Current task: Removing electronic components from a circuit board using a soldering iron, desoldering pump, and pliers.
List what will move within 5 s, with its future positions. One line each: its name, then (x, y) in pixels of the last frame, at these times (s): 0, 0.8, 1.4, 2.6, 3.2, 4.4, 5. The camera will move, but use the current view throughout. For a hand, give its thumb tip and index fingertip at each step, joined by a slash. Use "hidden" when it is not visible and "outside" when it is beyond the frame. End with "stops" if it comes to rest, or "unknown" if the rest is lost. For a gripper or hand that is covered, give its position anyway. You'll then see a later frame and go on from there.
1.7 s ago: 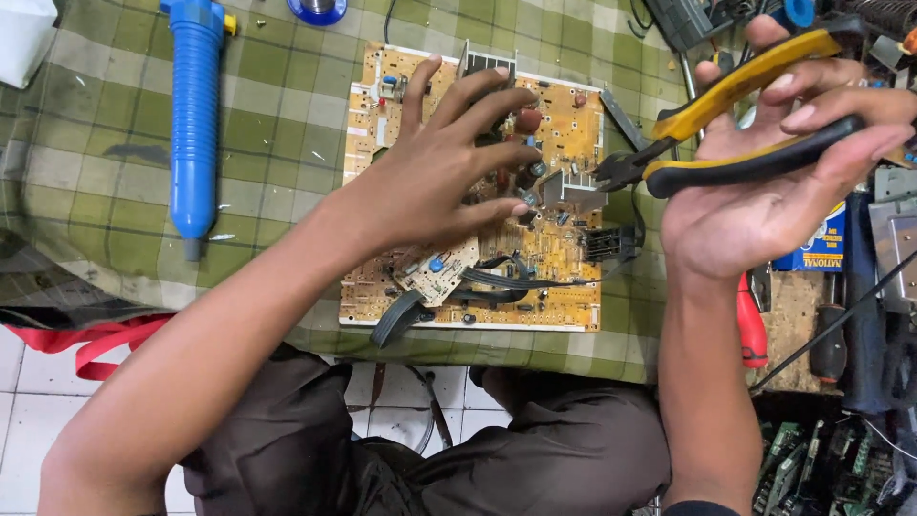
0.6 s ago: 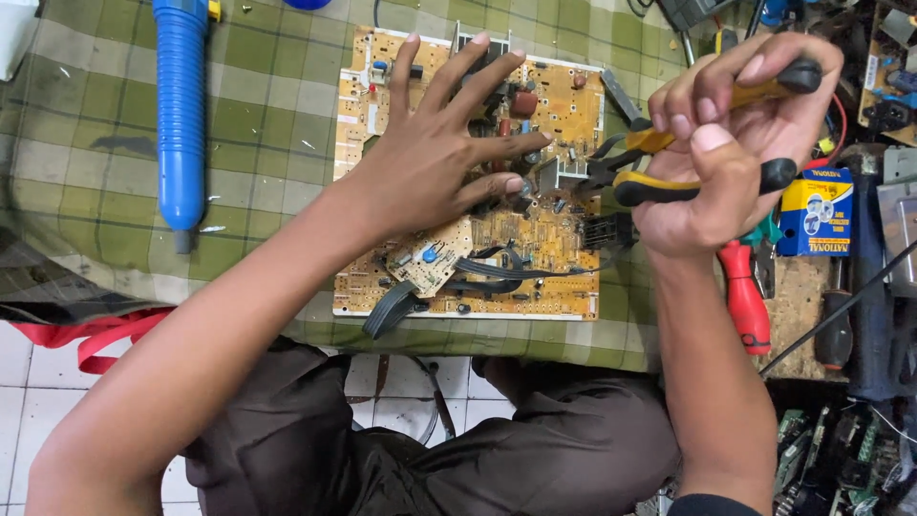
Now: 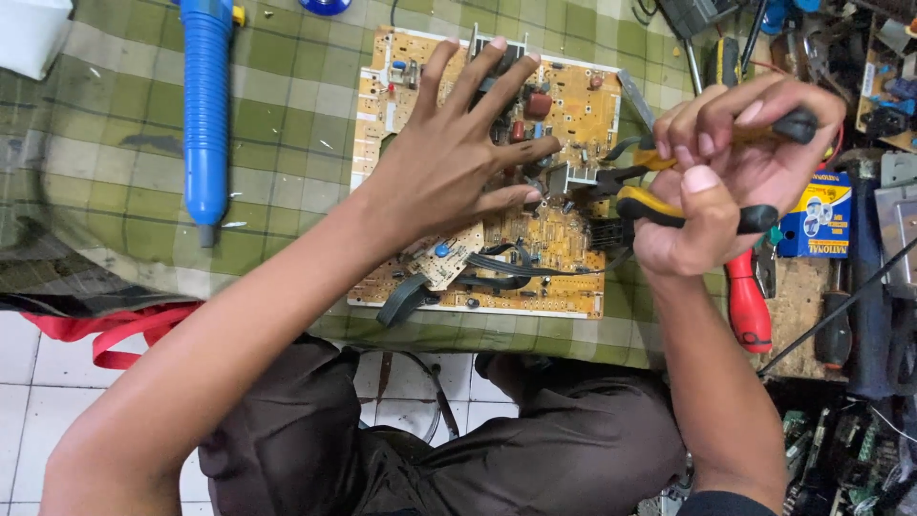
large circuit board: (483, 178) (486, 179) (497, 194) (487, 198) (485, 229) stops
yellow and black cutting pliers: (659, 178) (664, 138) (670, 155) (747, 123) (615, 64) (568, 78) (567, 77)
left hand: (542, 197)/(556, 137) (549, 201)/(553, 154) (566, 195)/(549, 154) (543, 177)/(533, 146) (533, 223)/(500, 97) (525, 178)/(489, 93) (528, 176)/(487, 94)
right hand: (700, 143)/(760, 126) (724, 84)/(762, 32) (725, 110)/(775, 67) outside/(911, 18) outside (595, 15)/outside (606, 23)/outside

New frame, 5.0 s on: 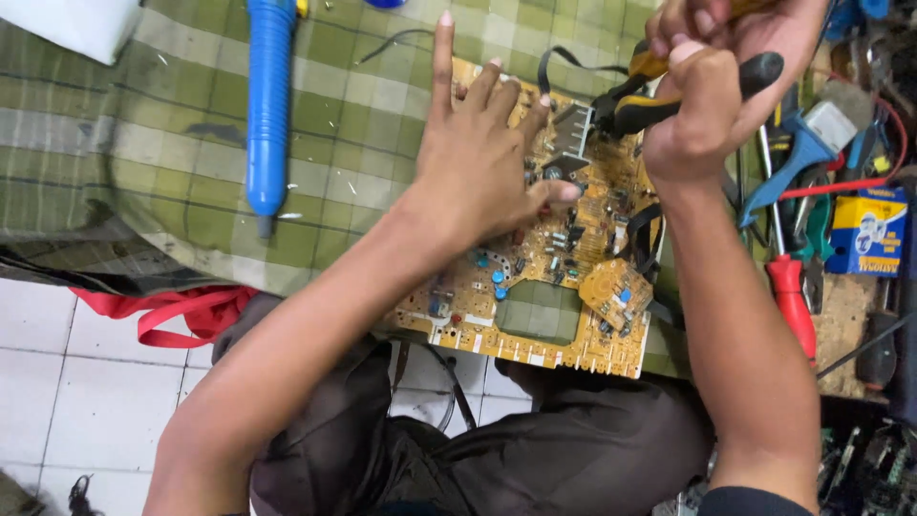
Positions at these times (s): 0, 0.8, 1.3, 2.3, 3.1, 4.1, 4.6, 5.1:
large circuit board: (534, 229) (534, 234) (533, 227) (536, 229) (531, 243) (543, 230) (547, 240) (556, 241)
yellow and black cutting pliers: (642, 92) (644, 90) (640, 88) (637, 92) (648, 82) (641, 71) (653, 81) (662, 89)
left hand: (586, 186)/(546, 102) (522, 151)/(517, 90) (538, 133)/(527, 79) (532, 89)/(519, 98) (533, 137)/(515, 82) (521, 208)/(499, 187) (523, 215)/(500, 187) (519, 209)/(499, 197)
right hand: (688, 39)/outside (694, 34)/outside (683, 42)/outside (694, 56)/(750, 11) outside outside (734, 18)/outside (747, 24)/(782, 19)

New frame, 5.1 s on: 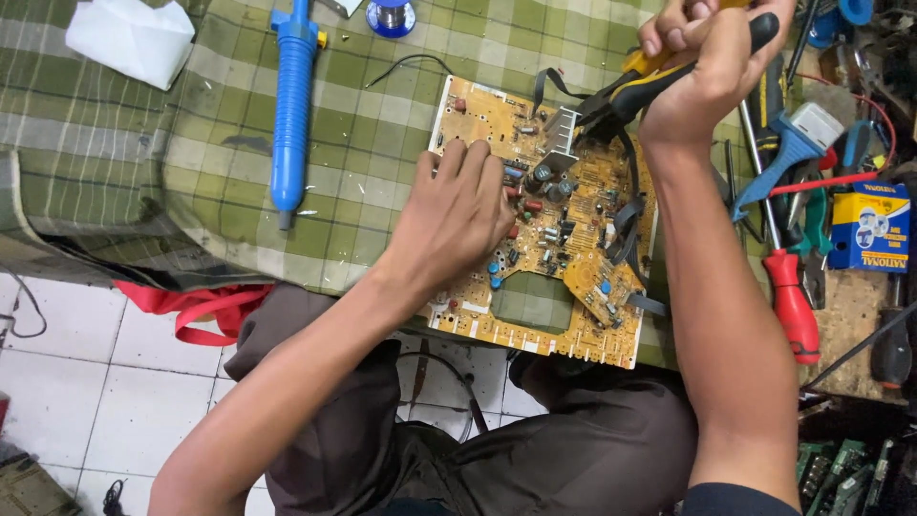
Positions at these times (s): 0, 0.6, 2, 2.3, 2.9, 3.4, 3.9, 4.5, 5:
large circuit board: (539, 225) (538, 232) (514, 185) (513, 175) (493, 158) (489, 160) (495, 162) stops
yellow and black cutting pliers: (630, 86) (636, 72) (683, 161) (685, 171) (632, 132) (607, 121) (613, 126) (617, 116) (633, 139)
left hand: (504, 196)/(487, 187) (500, 204)/(486, 192) (548, 97)/(531, 45) (551, 93)/(534, 51) (527, 69)/(530, 34) (534, 76)/(523, 48) (548, 91)/(537, 19) (550, 89)/(534, 15) (556, 81)/(542, 19)
right hand: (698, 24)/(728, 18) outside (688, 166)/(807, 115) (727, 221)/(827, 155) (706, 146)/(790, 17) (658, 121)/(712, 27) (640, 114)/(709, 71) (674, 77)/(712, 24) (686, 122)/(770, 53)

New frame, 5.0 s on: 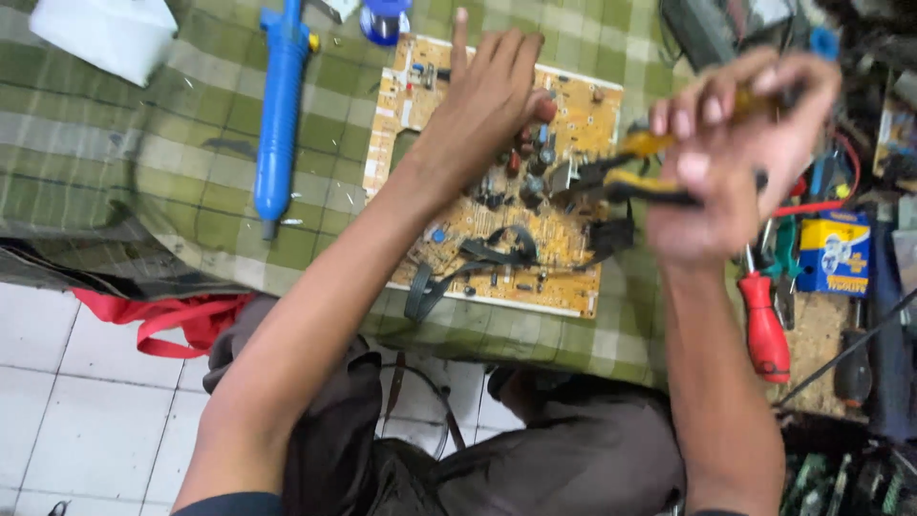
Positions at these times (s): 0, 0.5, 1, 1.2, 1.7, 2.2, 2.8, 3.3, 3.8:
large circuit board: (489, 182) (637, 44) (476, 186) (470, 231) (474, 206) (483, 191) (481, 181) (491, 163) (489, 172)
yellow and black cutting pliers: (638, 165) (837, 175) (669, 153) stops
left hand: (554, 100)/(542, 39) (688, 45)/outside (486, 255)/(503, 304) (480, 368)/(480, 367) (443, 283)/(470, 266) (416, 331)/(411, 271) (344, 232)/(326, 205) (375, 273)/(345, 212) (334, 251)/(326, 199)
right hand: (690, 151)/(774, 90) (816, 156)/(843, 142) (662, 280)/(689, 157) (618, 319)/(636, 278) (598, 335)/(592, 301) (626, 215)/(625, 204) (614, 190)/(621, 178) (628, 163)/(631, 140) (601, 195)/(644, 117)

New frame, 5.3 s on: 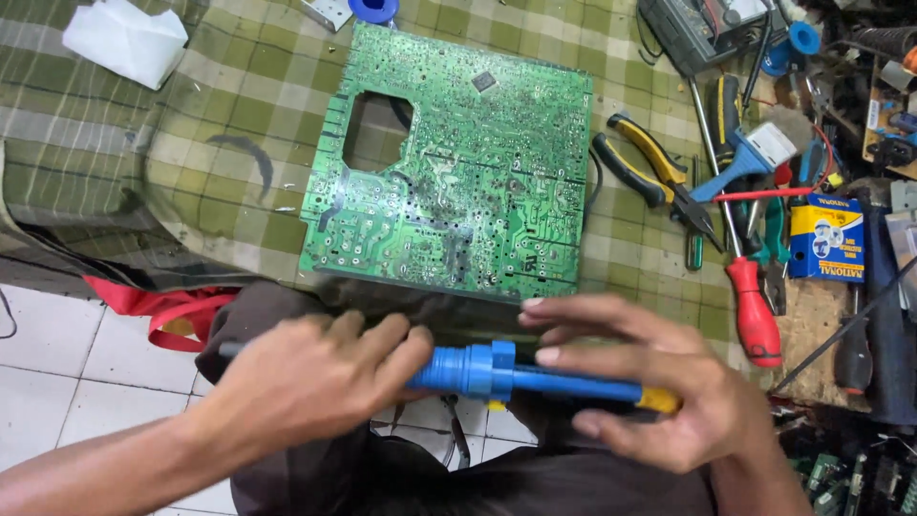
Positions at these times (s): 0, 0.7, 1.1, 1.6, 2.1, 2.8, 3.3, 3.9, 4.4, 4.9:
blue desoldering pump: (430, 368) (451, 349) (254, 85) (283, 87) stops
blue spool of solder wire: (374, 9) (374, 9) (374, 9) (426, 10) (488, 11) (493, 187) (424, 125) (425, 130) (458, 131) (480, 198)
left hand: (409, 358)/(404, 338) (431, 318)/(447, 313) (272, 33)/(223, 24) unknown
right hand: (580, 421)/(549, 358) (576, 402)/(555, 348) (613, 206)/(617, 192) (559, 221)/(574, 238) (624, 188)/(630, 179) (561, 227)/(563, 218) (599, 177)/(608, 172) (603, 173)/(608, 159) (618, 175)/(619, 165) (556, 232)/(557, 224)

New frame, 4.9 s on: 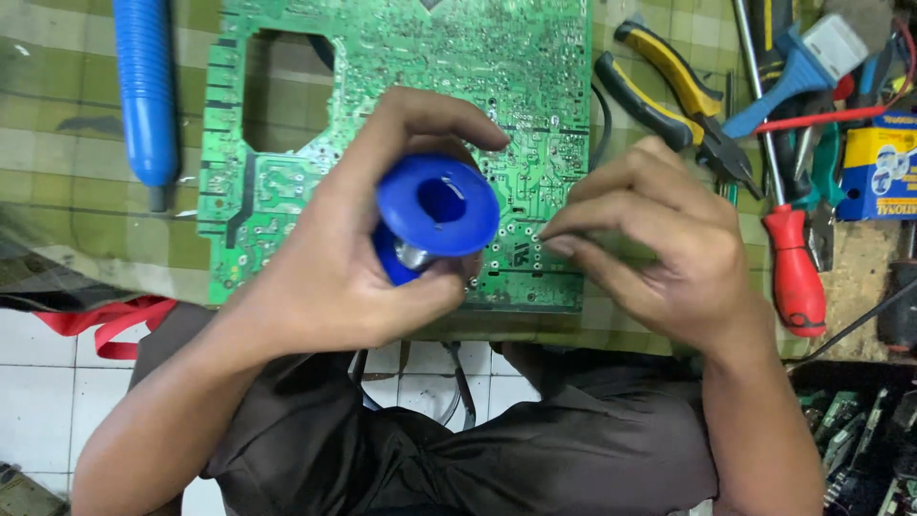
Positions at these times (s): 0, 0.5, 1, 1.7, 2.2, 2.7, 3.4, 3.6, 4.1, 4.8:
large circuit board: (404, 126) (404, 126) (404, 126) (404, 126) (404, 126) (404, 126) (390, 132) (390, 131) (382, 131) (382, 131)
blue spool of solder wire: (433, 222) (407, 202) (353, 205) (511, 111) (494, 131) (445, 113) (462, 93) (383, 69) (267, 64) (290, 31)
orange-handled soldering iron: outside outside outside hidden (696, 309) (691, 286) (800, 336) (747, 324) (627, 232) (496, 203)
left hand: (452, 261)/(485, 141) (453, 236)/(445, 108) (442, 233)/(398, 87) (496, 186)/(570, 49) (487, 194)/(541, 74) (453, 181)/(501, 35) (514, 148)/outside (438, 143)/outside (356, 133)/outside (351, 100)/outside
right hand: (554, 242)/(555, 228) outside outside outside (732, 356)/(758, 375) (732, 353)/(758, 357) (784, 360)/(825, 365) (744, 348)/(776, 356) (728, 229)/(774, 235) (653, 230)/(687, 237)

